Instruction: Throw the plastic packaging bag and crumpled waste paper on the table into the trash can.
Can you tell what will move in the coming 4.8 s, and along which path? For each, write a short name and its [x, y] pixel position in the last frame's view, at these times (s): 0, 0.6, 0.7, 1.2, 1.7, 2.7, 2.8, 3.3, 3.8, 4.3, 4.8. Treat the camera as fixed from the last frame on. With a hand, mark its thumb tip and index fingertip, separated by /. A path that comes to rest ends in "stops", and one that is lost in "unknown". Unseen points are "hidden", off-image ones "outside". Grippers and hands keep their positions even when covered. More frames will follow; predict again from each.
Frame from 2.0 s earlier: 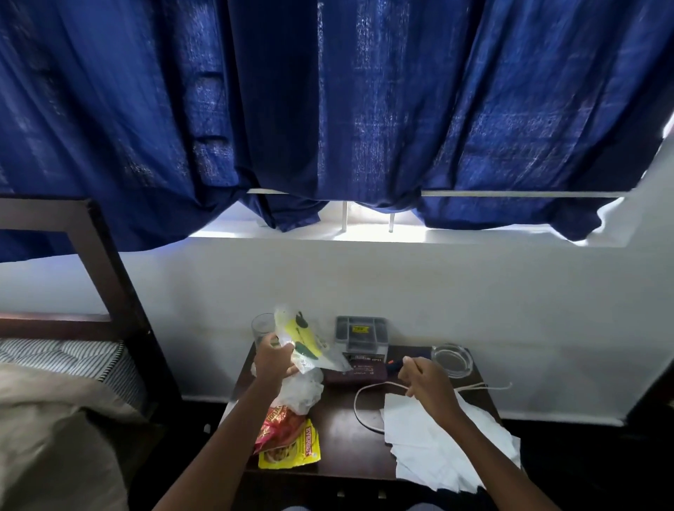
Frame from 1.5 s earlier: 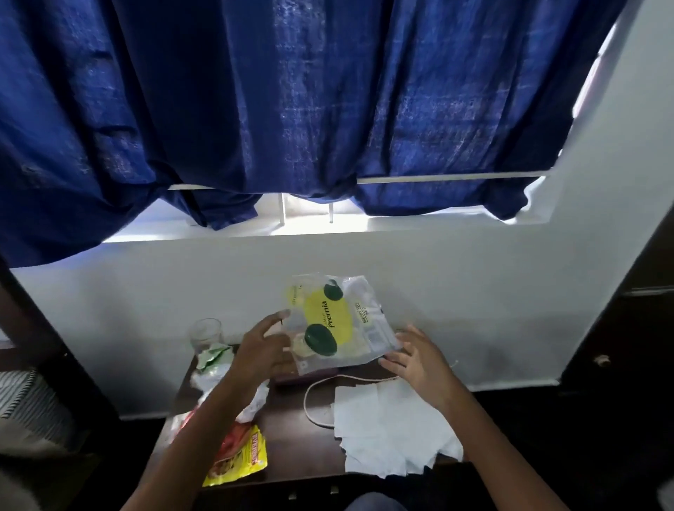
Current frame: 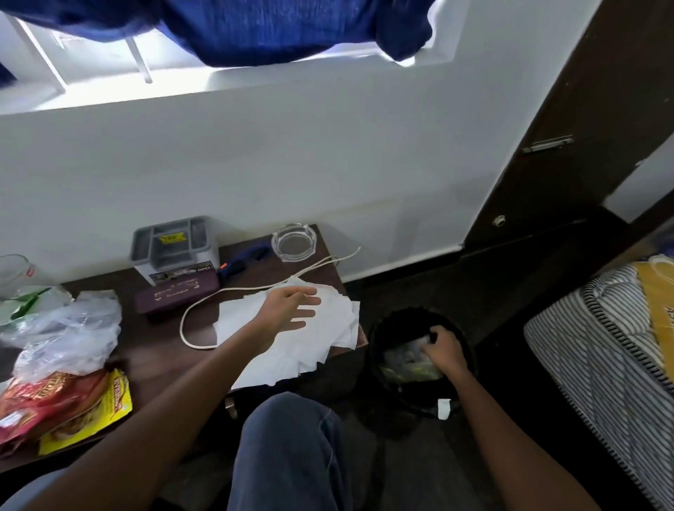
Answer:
plastic bag with yellow and green print: [411, 361] [407, 387] [407, 387] [407, 387] [407, 387] [407, 387] [407, 387] [407, 387] hidden hidden hidden
crumpled clear plastic bag: [72, 335] [72, 335] [72, 335] [72, 335] [98, 325] [339, 268] [380, 277] [410, 372] stops
crumpled white and green paper: [29, 305] [29, 305] [29, 305] [29, 305] [29, 305] [29, 305] [29, 305] [29, 305] [29, 305] [60, 324] [73, 325]
left hand: [303, 295]/[317, 294] [183, 310]/[199, 300] [137, 322]/[157, 309] outside outside [244, 285]/[255, 274] [282, 290]/[298, 283] [280, 300]/[297, 294] [152, 318]/[169, 304] [32, 331]/[18, 317] [38, 327]/[41, 321]
right hand: [420, 347]/[431, 330] [292, 291]/[284, 290] [253, 297]/[243, 298] [84, 357]/[107, 305] [105, 344]/[107, 305] [358, 292]/[364, 272] [412, 299]/[413, 284] [436, 354]/[452, 338] [281, 292]/[281, 284] [108, 323]/[100, 317] [127, 321]/[116, 318]

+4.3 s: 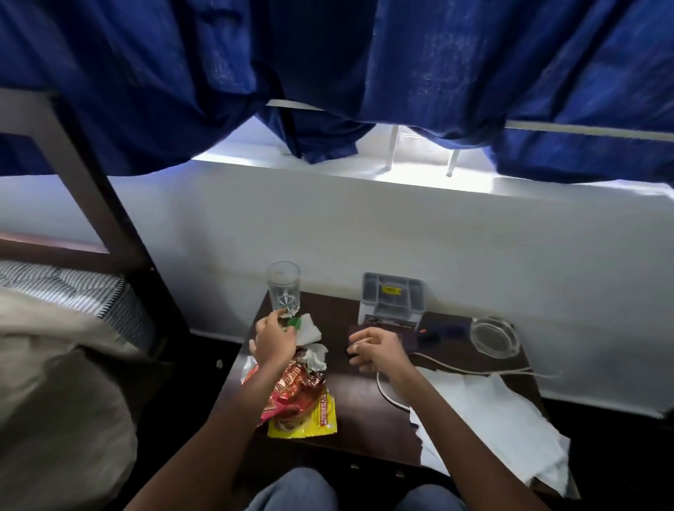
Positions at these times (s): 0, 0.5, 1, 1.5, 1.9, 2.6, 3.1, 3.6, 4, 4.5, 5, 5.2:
crumpled white and green paper: [302, 329] [304, 332] [349, 315] [391, 350] [411, 346] [635, 460] outside outside outside hidden hidden hidden
crumpled white tissue: [313, 357] [313, 357] [313, 357] [318, 359] [340, 323] [504, 383] [558, 444] [583, 479] outside stops
left hand: [290, 327]/[282, 311] [287, 324]/[289, 319] [336, 309]/[335, 302] [311, 352]/[317, 344] [340, 318]/[342, 309] [525, 383]/[524, 384] [597, 457]/[594, 448] [655, 510]/outside [637, 474]/[636, 468] [448, 383]/[465, 377] [272, 355]/[285, 342] [275, 376]/[267, 356]
right hand: [355, 350]/[351, 343] [358, 352]/[354, 347] [353, 321]/[352, 317] [394, 352]/[396, 338] [415, 347]/[417, 338] [646, 470]/[649, 467] outside [656, 508]/[647, 499] outside [596, 439]/[592, 442] [371, 383]/[366, 385] [338, 392]/[335, 391]

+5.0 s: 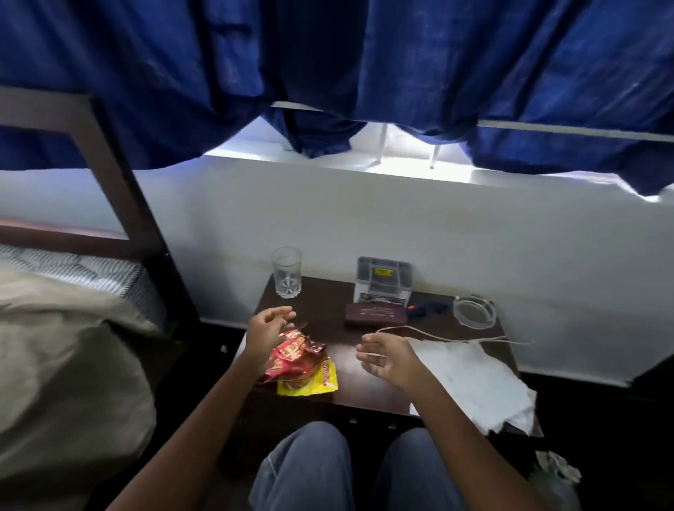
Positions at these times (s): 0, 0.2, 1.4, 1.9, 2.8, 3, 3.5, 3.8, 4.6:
red foil snack bag: [294, 357] [289, 352] [402, 289] [594, 381] [583, 489] stops
crumpled white and green paper: hidden hidden [280, 337] [280, 337] [280, 337] [280, 337] [283, 334] [289, 326] [478, 323]
left hand: [280, 322]/[291, 312] [283, 341]/[275, 326] [402, 293]/[428, 305] [582, 388]/[583, 385] [460, 343]/[470, 341] [399, 332]/[409, 325] [274, 351]/[280, 327] [273, 338]/[278, 321] [478, 339]/[481, 332]
right hand: [366, 343]/[362, 343] [338, 353]/[335, 351] [431, 306]/[424, 303] [612, 423]/[644, 407] [547, 391]/[549, 384] [479, 352]/[479, 347] [383, 347]/[377, 344] [383, 348]/[377, 344] [497, 344]/[493, 336]

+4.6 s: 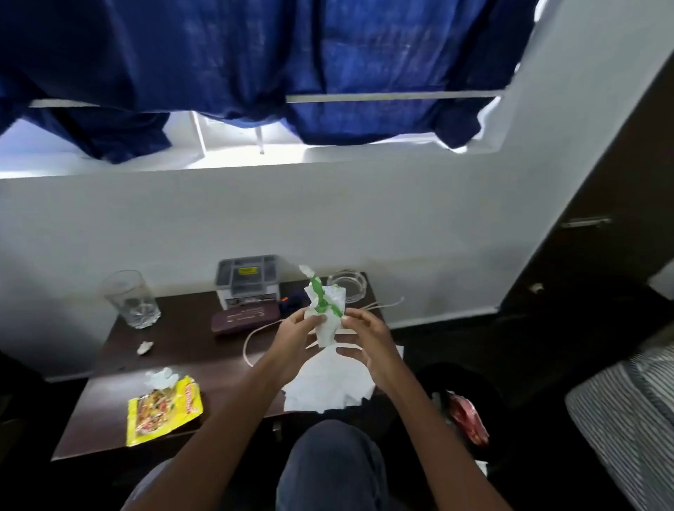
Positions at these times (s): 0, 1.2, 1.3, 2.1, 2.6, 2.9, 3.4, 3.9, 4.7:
small crumpled white tissue: [161, 378] [161, 378] [161, 378] [166, 379] [166, 381] [139, 369] [135, 370] [188, 325] [430, 361]
left hand: [326, 319]/[329, 311] [362, 330]/[371, 330] [342, 329]/[352, 326] [152, 377]/[154, 366] [152, 375]/[154, 376] [126, 367]/[126, 367] [119, 366]/[121, 367] [188, 326]/[181, 328] [363, 342]/[370, 334]
right hand: [341, 320]/[338, 313] [438, 352]/[438, 350] [420, 344]/[421, 341] [223, 349]/[219, 341] [177, 355]/[167, 349] [158, 347]/[149, 344] [158, 350]/[156, 352] [177, 321]/[178, 316] [428, 361]/[428, 351]

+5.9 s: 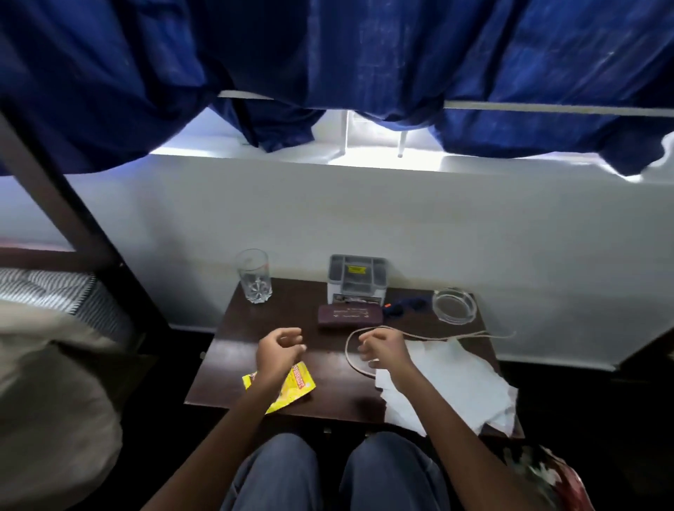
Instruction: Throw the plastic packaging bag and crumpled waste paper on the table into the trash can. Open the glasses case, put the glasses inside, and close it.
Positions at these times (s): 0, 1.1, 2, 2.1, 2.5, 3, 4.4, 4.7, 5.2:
yellow spice packet: [286, 386] [292, 381] [495, 383] [537, 405] [589, 477] [573, 499] stops
left hand: [302, 349]/[301, 334] [281, 365]/[284, 367] [510, 388]/[518, 389] [563, 415]/[567, 415] [549, 441]/[564, 444] [501, 405]/[512, 400] [311, 341]/[307, 329] [318, 320]/[313, 312] [321, 306]/[322, 294]
right hand: [368, 344]/[360, 342] [327, 358]/[324, 362] [538, 409]/[536, 396] [580, 431]/[581, 420] outside/[619, 508] [550, 437]/[541, 436] [371, 337]/[365, 332] [372, 314]/[366, 308] [367, 304]/[371, 295]

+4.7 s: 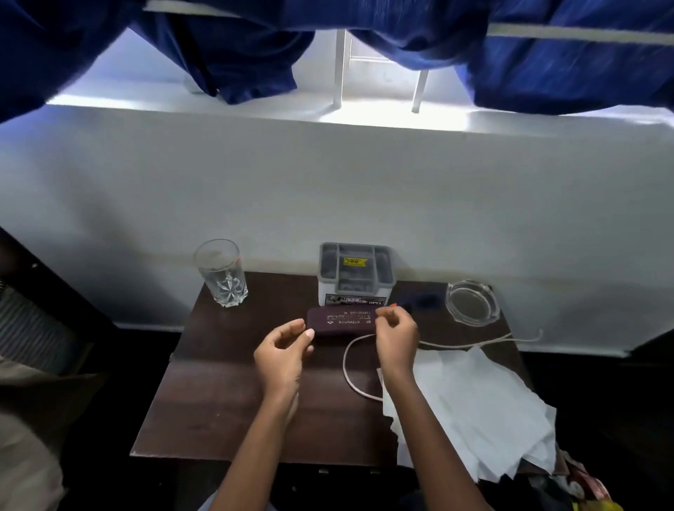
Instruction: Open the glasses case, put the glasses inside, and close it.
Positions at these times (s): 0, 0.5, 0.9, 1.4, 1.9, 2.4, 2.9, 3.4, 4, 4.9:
maroon glasses case: [344, 320] [344, 320] [346, 321] [342, 322] [308, 321] [303, 323] [303, 337] [298, 333] [298, 301] [312, 342]
left hand: [310, 333]/[302, 322] [313, 313]/[314, 298] [291, 301]/[300, 306] [290, 310]/[301, 310] [289, 308]/[258, 294] [297, 302]/[279, 300] [306, 304]/[285, 312] [294, 302]/[276, 308] [276, 292]/[264, 284] [290, 366]/[273, 311]
right hand: [379, 322]/[371, 315] [372, 307]/[376, 294] [368, 331]/[368, 305] [363, 332]/[362, 301] [317, 336]/[322, 307] [315, 315]/[314, 323] [307, 321]/[322, 347] [304, 317]/[315, 342] [330, 298]/[332, 282] [342, 300]/[346, 317]

